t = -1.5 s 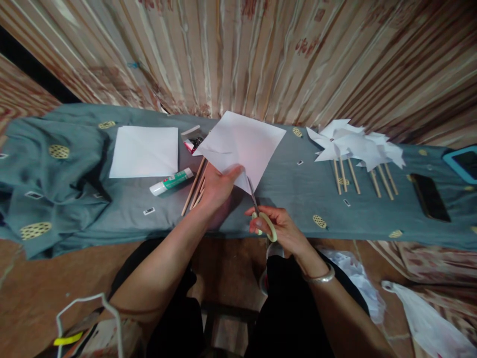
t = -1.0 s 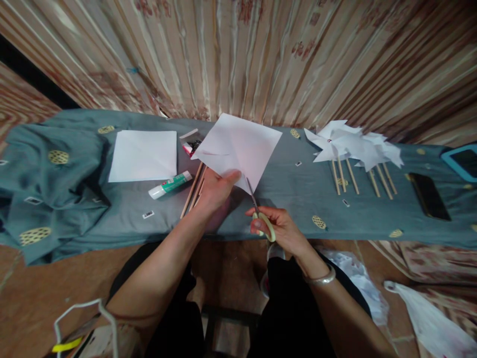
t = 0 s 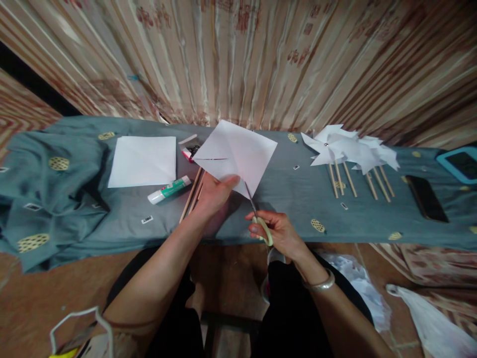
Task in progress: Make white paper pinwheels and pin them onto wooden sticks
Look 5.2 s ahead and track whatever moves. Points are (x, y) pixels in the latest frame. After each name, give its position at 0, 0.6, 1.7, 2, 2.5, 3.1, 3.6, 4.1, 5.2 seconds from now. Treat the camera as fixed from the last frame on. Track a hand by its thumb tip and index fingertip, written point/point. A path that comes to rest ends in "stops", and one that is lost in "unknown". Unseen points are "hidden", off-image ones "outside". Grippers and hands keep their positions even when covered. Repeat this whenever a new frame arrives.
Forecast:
white paper square with diagonal slits: (235, 157) (240, 160) (247, 166) (248, 167) (250, 169) (252, 170) (250, 169) (234, 163) (258, 201)
scissors with pale green handles: (257, 217) (258, 216) (261, 215) (261, 214) (262, 213) (263, 212) (262, 211) (266, 228) (302, 197)
left hand: (241, 177)/(233, 163) (245, 180)/(239, 170) (251, 186)/(246, 177) (253, 189)/(247, 181) (254, 190)/(248, 181) (255, 192)/(249, 185) (256, 191)/(247, 179) (241, 181)/(232, 174) (251, 210)/(247, 202)
right hand: (246, 229)/(246, 221) (247, 228)/(248, 220) (249, 223)/(249, 218) (250, 222)/(249, 218) (250, 222)/(249, 218) (251, 218)/(251, 220) (247, 222)/(249, 219) (265, 238)/(254, 236) (287, 201)/(286, 198)

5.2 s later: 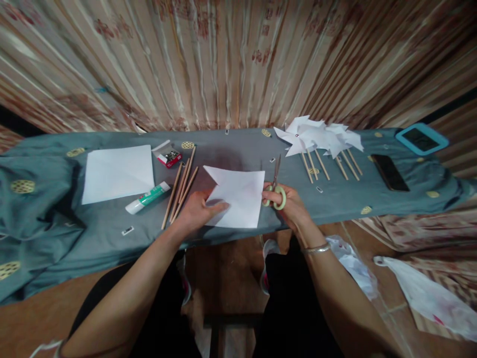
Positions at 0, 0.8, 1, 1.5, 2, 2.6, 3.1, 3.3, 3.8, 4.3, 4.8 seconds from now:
white paper square with diagonal slits: (236, 197) (245, 174) (241, 169) (200, 152) (212, 156) (213, 156) (213, 157) (213, 157) (211, 156) (211, 156) (218, 159)
scissors with pale green handles: (274, 187) (285, 178) (282, 176) (247, 207) (244, 211) stops
left hand: (229, 207)/(226, 200) (218, 180)/(224, 179) (234, 185)/(234, 180) (210, 168)/(199, 156) (219, 175)/(207, 155) (222, 176)/(207, 154) (220, 177)/(207, 156) (219, 176)/(208, 159) (217, 175)/(206, 158) (215, 176)/(206, 160) (220, 179)/(213, 171)
right hand: (260, 193)/(262, 191) (268, 179)/(273, 179) (265, 175)/(271, 175) (243, 211)/(232, 213) (240, 217)/(229, 218) (240, 216)/(231, 219) (236, 220)/(231, 221) (235, 221)/(231, 221) (232, 225)/(231, 219) (230, 227)/(232, 219) (233, 223)/(233, 217)

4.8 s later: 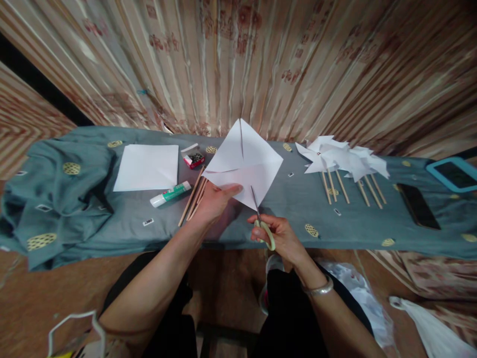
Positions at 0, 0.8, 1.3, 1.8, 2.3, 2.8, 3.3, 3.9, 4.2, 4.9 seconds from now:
white paper square with diagonal slits: (244, 166) (247, 170) (249, 173) (250, 174) (251, 176) (251, 177) (231, 170) (259, 208) (263, 192) (232, 168)
scissors with pale green handles: (260, 221) (261, 220) (263, 218) (263, 218) (263, 218) (262, 217) (287, 232) (299, 199) (302, 198) (274, 216)
left hand: (243, 186)/(236, 177) (248, 190)/(241, 180) (250, 194)/(244, 185) (250, 195)/(244, 187) (252, 197)/(245, 188) (252, 197)/(245, 191) (233, 185)/(226, 171) (251, 219)/(250, 211) (244, 189)/(254, 192) (237, 182)/(228, 169)
right hand: (251, 230)/(249, 224) (249, 231)/(251, 224) (250, 229)/(252, 225) (249, 228)/(250, 225) (249, 224)/(252, 226) (250, 225)/(250, 226) (283, 243)/(273, 241) (284, 209)/(286, 202) (283, 201)/(287, 196) (265, 217)/(259, 217)

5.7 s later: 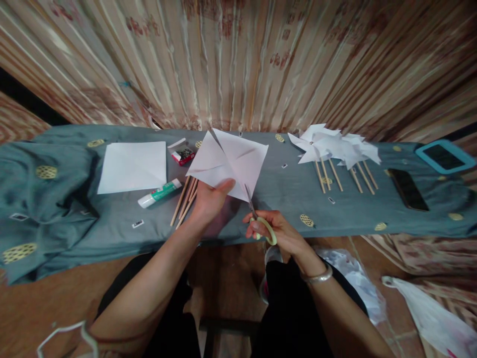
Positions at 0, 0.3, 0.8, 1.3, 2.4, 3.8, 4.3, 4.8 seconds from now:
white paper square with diagonal slits: (228, 164) (229, 164) (229, 164) (229, 163) (235, 166) (245, 173) stops
left hand: (236, 180)/(227, 166) (236, 180)/(228, 168) (235, 180)/(223, 162) (234, 180)/(223, 166) (239, 185)/(231, 169) (246, 194)/(242, 189) stops
right hand: (249, 223)/(246, 228) (248, 226)/(246, 228) (247, 229)/(245, 227) (244, 234)/(246, 228) (243, 229)/(245, 225) unknown

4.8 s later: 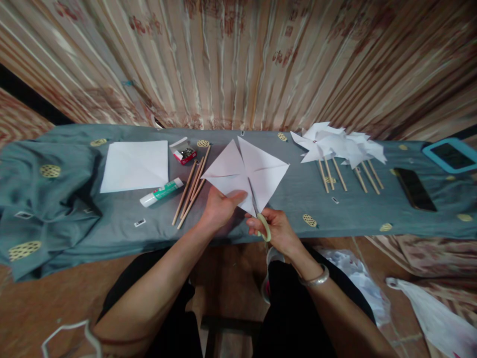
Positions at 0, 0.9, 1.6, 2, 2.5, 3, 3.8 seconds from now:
white paper square with diagonal slits: (247, 174) (217, 166) (246, 183) (241, 185) stops
scissors with pale green handles: (259, 214) (291, 203) (298, 192) stops
left hand: (247, 193)/(244, 190) (227, 181)/(217, 172) (238, 202)/(222, 167) (245, 213)/(248, 195) (244, 215)/(243, 196) (236, 203)/(240, 193) (236, 197)/(239, 184)
right hand: (245, 220)/(246, 221) (286, 212)/(295, 199) (302, 197)/(305, 186) (257, 201)/(253, 185) (249, 202)/(248, 190) (244, 188)/(245, 175) (245, 187)/(251, 171)

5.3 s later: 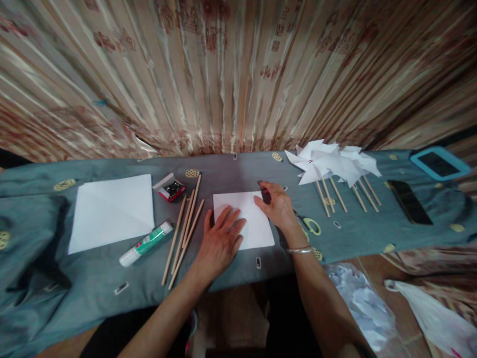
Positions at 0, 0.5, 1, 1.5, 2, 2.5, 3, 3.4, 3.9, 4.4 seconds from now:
right hand: (256, 196)/(258, 184) (266, 189)/(262, 183) (251, 207)/(256, 184) (256, 197)/(258, 183) (263, 191)/(258, 182) (258, 212)/(248, 201) (249, 214)/(249, 199) (248, 209)/(249, 192) (256, 199)/(258, 185) (263, 192)/(259, 184)

